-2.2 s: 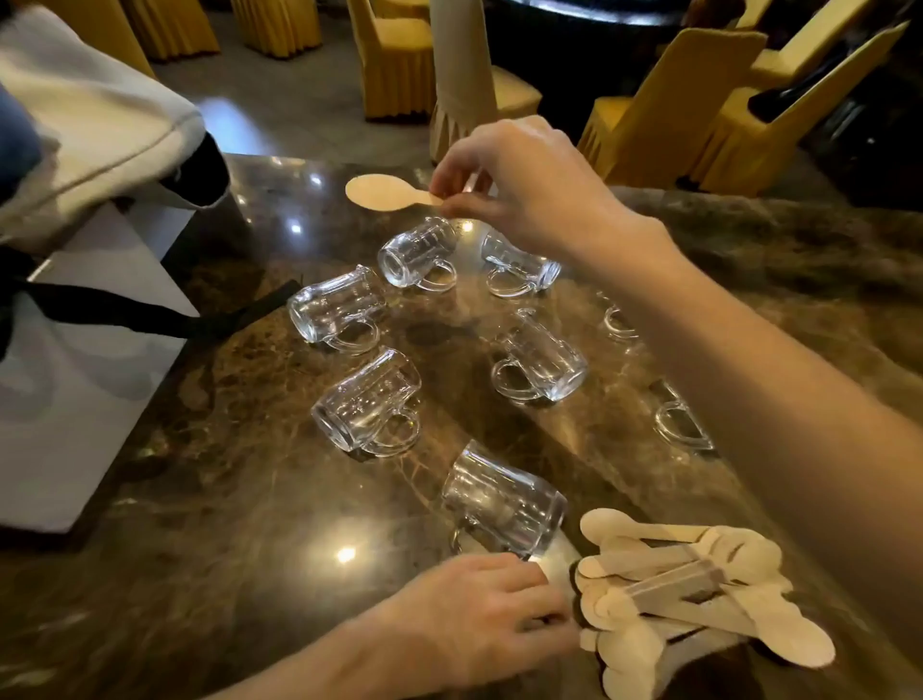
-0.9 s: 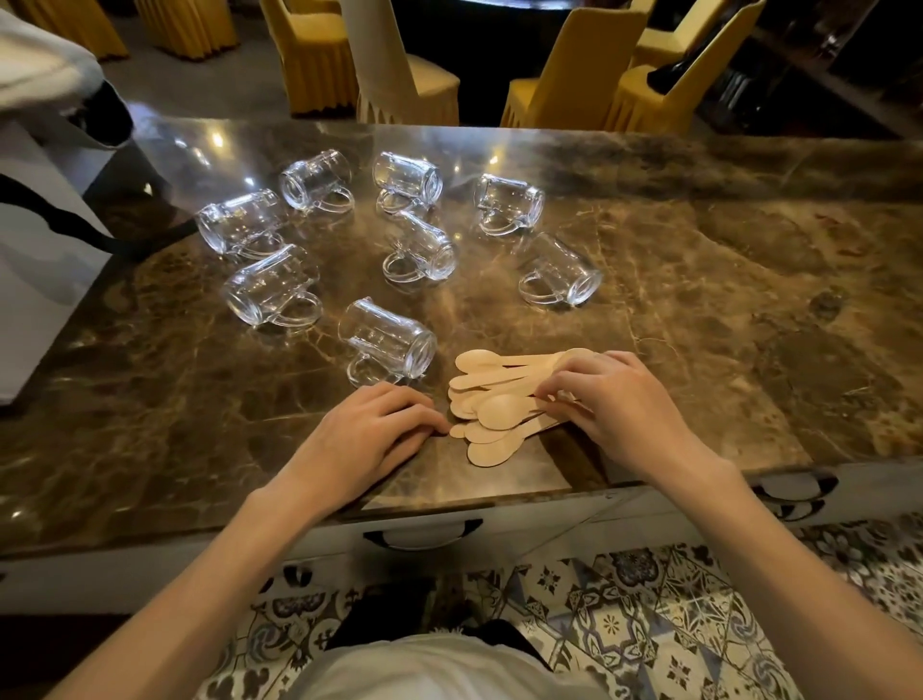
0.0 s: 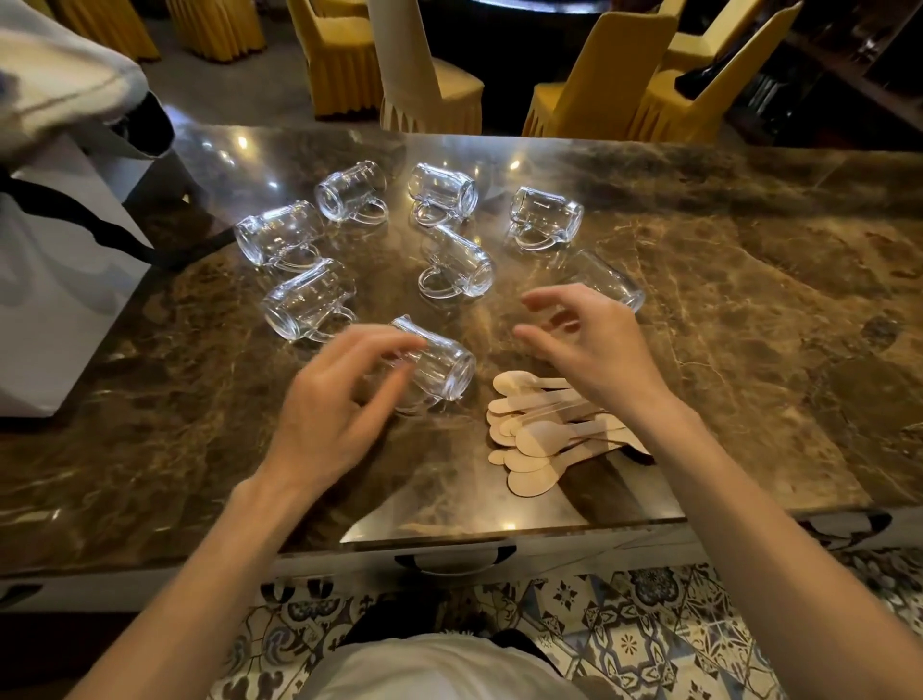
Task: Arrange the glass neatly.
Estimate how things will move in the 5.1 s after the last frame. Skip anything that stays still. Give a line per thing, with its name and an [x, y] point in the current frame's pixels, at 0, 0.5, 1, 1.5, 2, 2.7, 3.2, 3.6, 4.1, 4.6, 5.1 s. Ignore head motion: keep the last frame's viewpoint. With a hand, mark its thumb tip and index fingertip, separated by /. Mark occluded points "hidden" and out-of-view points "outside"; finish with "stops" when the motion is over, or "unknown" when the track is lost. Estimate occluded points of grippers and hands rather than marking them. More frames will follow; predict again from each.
small glass mug: [309, 299] [309, 299] [307, 296] [306, 285] [313, 258] [341, 240] [340, 239] [339, 235] [336, 230] stops
small glass mug: [460, 261] [460, 261] [461, 257] [455, 254] [438, 234] [402, 241] [387, 235] [386, 231] [384, 227] [378, 217] [378, 217]
left hand: [407, 363]/[417, 336] [297, 302]/[266, 278] [313, 328]/[269, 280] [307, 308]/[273, 253] [322, 265]/[311, 212] [359, 236]/[365, 191] [360, 242]/[365, 196] [360, 242]/[364, 197] [359, 240]/[360, 191] [281, 217]/[270, 190] [270, 244]/[231, 214]
right hand: [513, 331]/[520, 296] [443, 270]/[481, 238] [442, 276]/[480, 240] [441, 275]/[482, 237] [424, 248]/[458, 197] [386, 262]/[396, 208] [373, 255]/[389, 210] [373, 258]/[389, 199] [371, 258]/[387, 198] [398, 264]/[426, 200] [406, 353]/[429, 302]

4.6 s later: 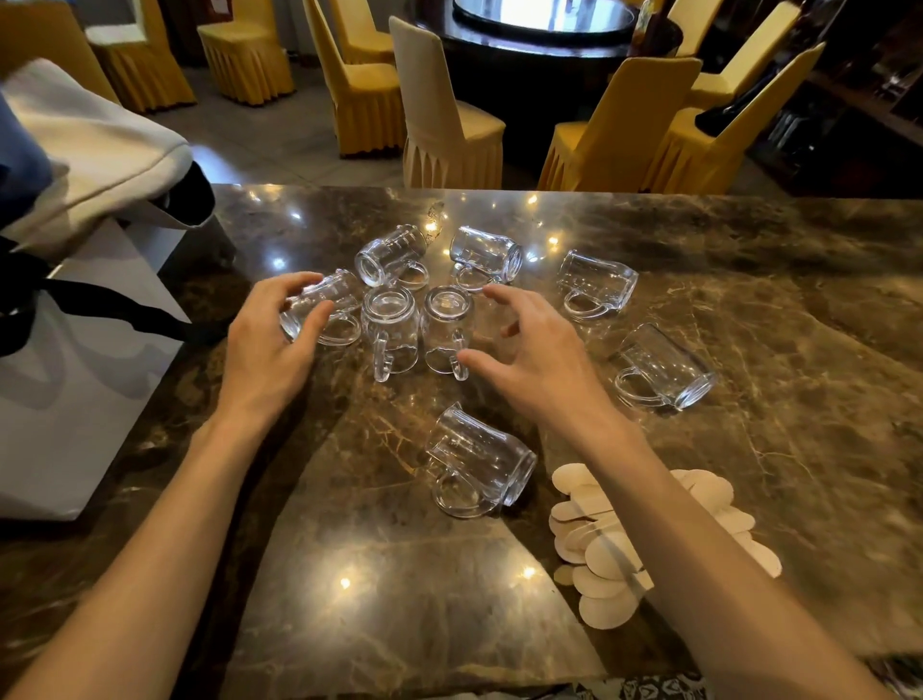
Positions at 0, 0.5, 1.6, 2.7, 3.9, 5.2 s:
small glass mug: [323, 302] [319, 303] [304, 294] [513, 262] [510, 324] [509, 347]
small glass mug: [482, 456] [482, 450] [489, 435] [595, 315] [560, 327] [561, 346]
left hand: [328, 301]/[318, 272] [313, 322]/[273, 290] [306, 299]/[271, 255] [538, 257]/[535, 183] [534, 315]/[532, 266] [643, 279]/[647, 241]
right hand: [454, 353]/[482, 283] [466, 459]/[486, 396] [477, 475]/[500, 397] [566, 327]/[591, 244] [539, 327]/[561, 271] [661, 327]/[692, 294]

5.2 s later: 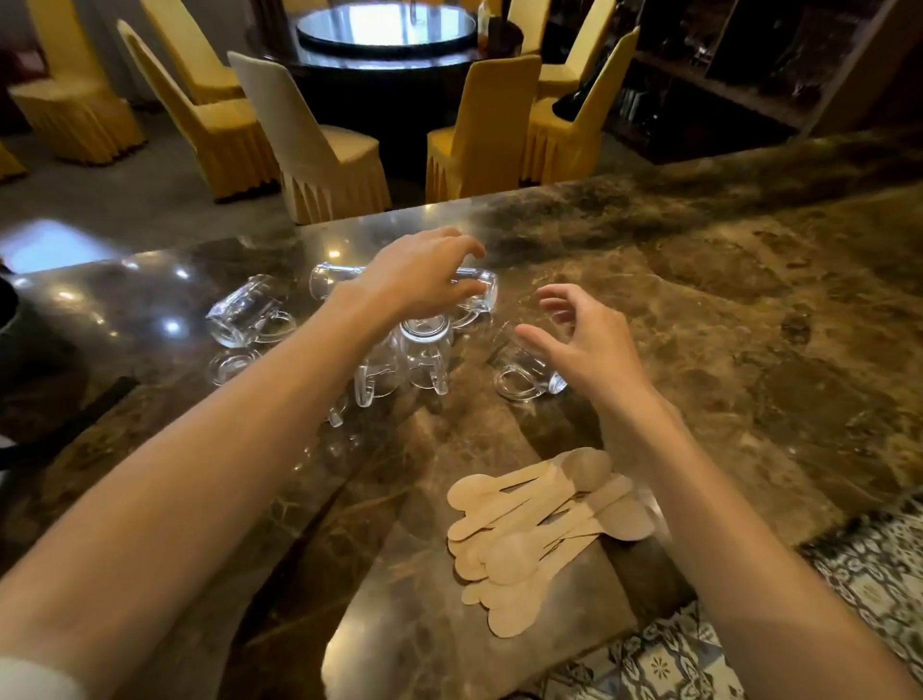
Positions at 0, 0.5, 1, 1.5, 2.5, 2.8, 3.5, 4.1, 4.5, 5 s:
small glass mug: [473, 289] [476, 299] [482, 290] [486, 279] [498, 322] [487, 326] [483, 328] [483, 337] stops
small glass mug: [529, 359] [529, 359] [541, 355] [563, 334] [561, 317] [544, 319] [543, 318] [548, 325] stops
left hand: [486, 284]/[485, 246] [490, 309]/[500, 276] [490, 293]/[494, 269] [501, 287]/[496, 252] [525, 321]/[508, 279] [512, 326]/[495, 285] [507, 327]/[488, 277] [322, 240]/[309, 215] [263, 299]/[235, 277] [270, 323]/[229, 285]
right hand: [513, 325]/[535, 288] [540, 361]/[568, 332] [533, 381]/[560, 337] [557, 342]/[581, 297] [540, 318]/[557, 253] [525, 323]/[541, 256] [522, 327]/[529, 273] [389, 262]/[402, 232] [342, 272]/[361, 243] [344, 301]/[371, 266]

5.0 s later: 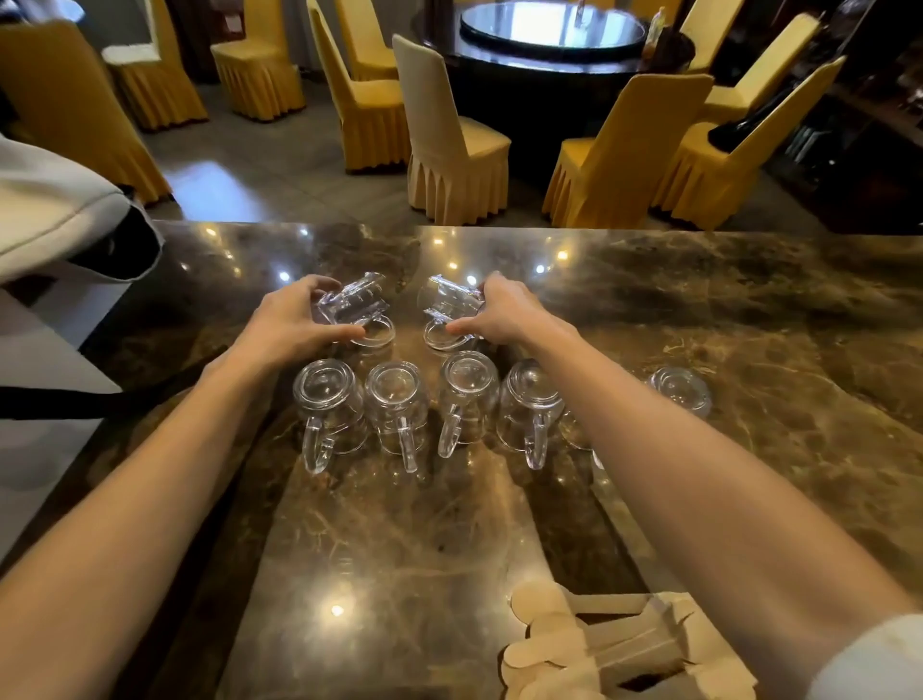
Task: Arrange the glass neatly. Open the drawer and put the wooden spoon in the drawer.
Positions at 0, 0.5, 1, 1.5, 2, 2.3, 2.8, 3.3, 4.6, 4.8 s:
small glass mug: [350, 303] [394, 262] [634, 233] [837, 346] [795, 399] [773, 417] [752, 432] [748, 430] [730, 433] [730, 433]
small glass mug: [456, 302] [481, 282] [712, 274] outside [860, 411] [821, 418] [797, 425] [793, 426] [796, 441] [796, 441]
left hand: [367, 331]/[338, 281] [412, 287]/[387, 221] [647, 251]/[630, 156] [865, 364]/[869, 274] [822, 411]/[820, 337] [804, 433]/[798, 358] [790, 445]/[784, 371] [788, 451]/[778, 374] [370, 678]/[352, 601] [368, 689]/[352, 605]
right hand: [446, 324]/[483, 290] [478, 294]/[502, 252] [689, 286]/[729, 219] [884, 367]/outside [831, 411]/[867, 338] [796, 422]/[820, 351] [775, 426]/[792, 358] [769, 435]/[789, 362] outside outside

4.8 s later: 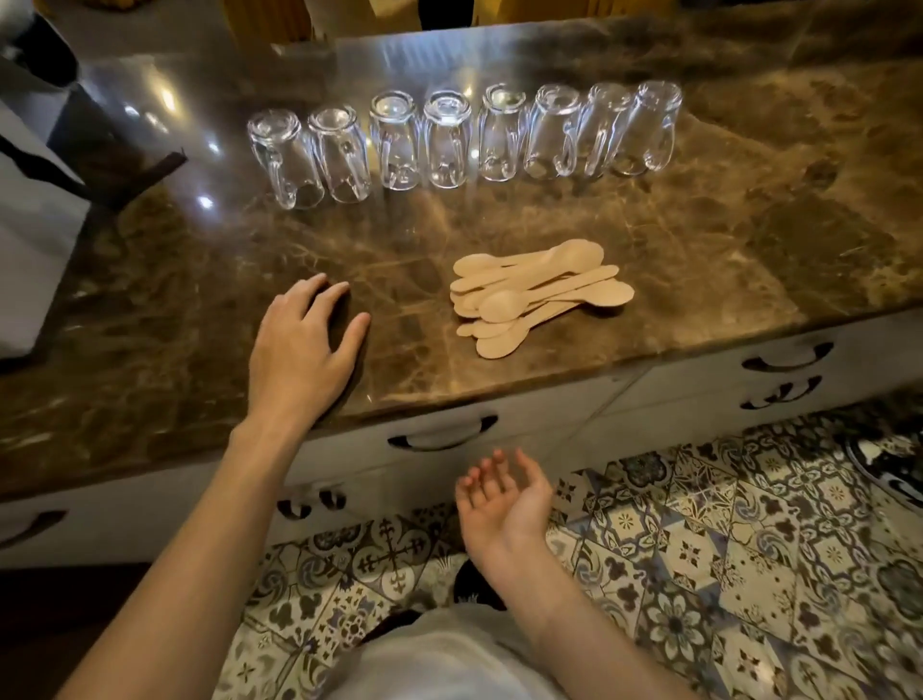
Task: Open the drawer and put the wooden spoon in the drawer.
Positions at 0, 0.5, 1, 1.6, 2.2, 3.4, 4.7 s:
bunch of wooden spoons: [535, 289] [535, 289] [535, 289] [535, 289] [535, 289] [519, 296] [538, 178]
white drawer with black handle: [443, 432] [439, 450] [461, 533] outside outside outside outside
left hand: [360, 313]/[338, 281] [369, 342]/[345, 306] stops
right hand: [503, 444]/[487, 448] [479, 431]/[458, 438] [495, 531]/[485, 535] outside outside [536, 331]/[512, 251] [477, 200]/[495, 194]

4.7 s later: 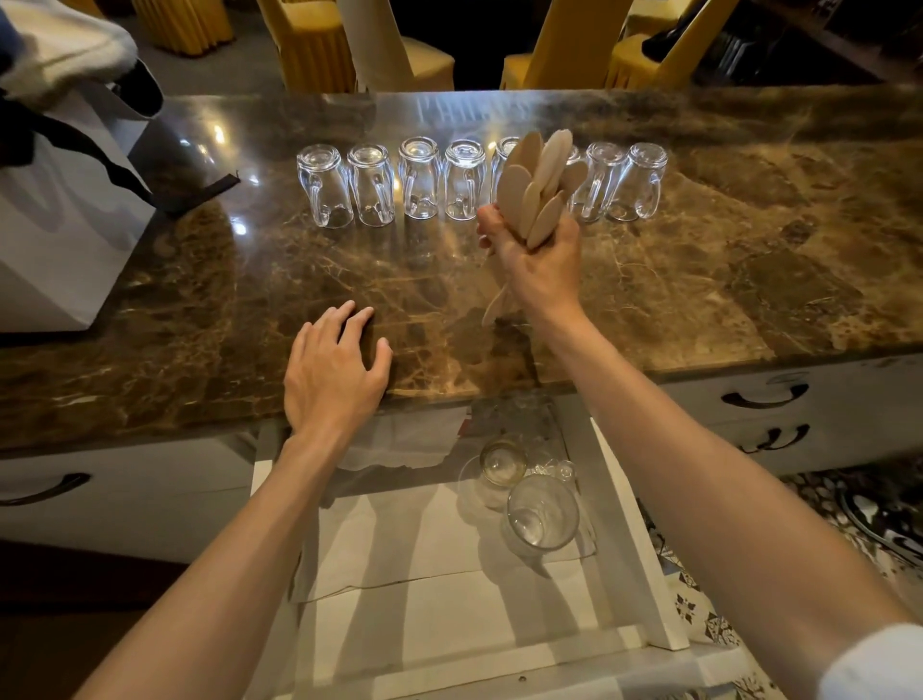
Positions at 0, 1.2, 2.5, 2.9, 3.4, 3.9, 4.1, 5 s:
bunch of wooden spoons: [532, 209] [493, 248] [500, 247] [494, 223] [419, 393] [426, 575] [447, 595] [519, 609]
right hand: [480, 223]/[496, 220] [446, 254]/[474, 253] [446, 247]/[480, 272] [423, 248]/[464, 270] [374, 446]/[389, 403] [411, 610]/[434, 571] [440, 628]/[454, 600] [544, 621]/[534, 604]

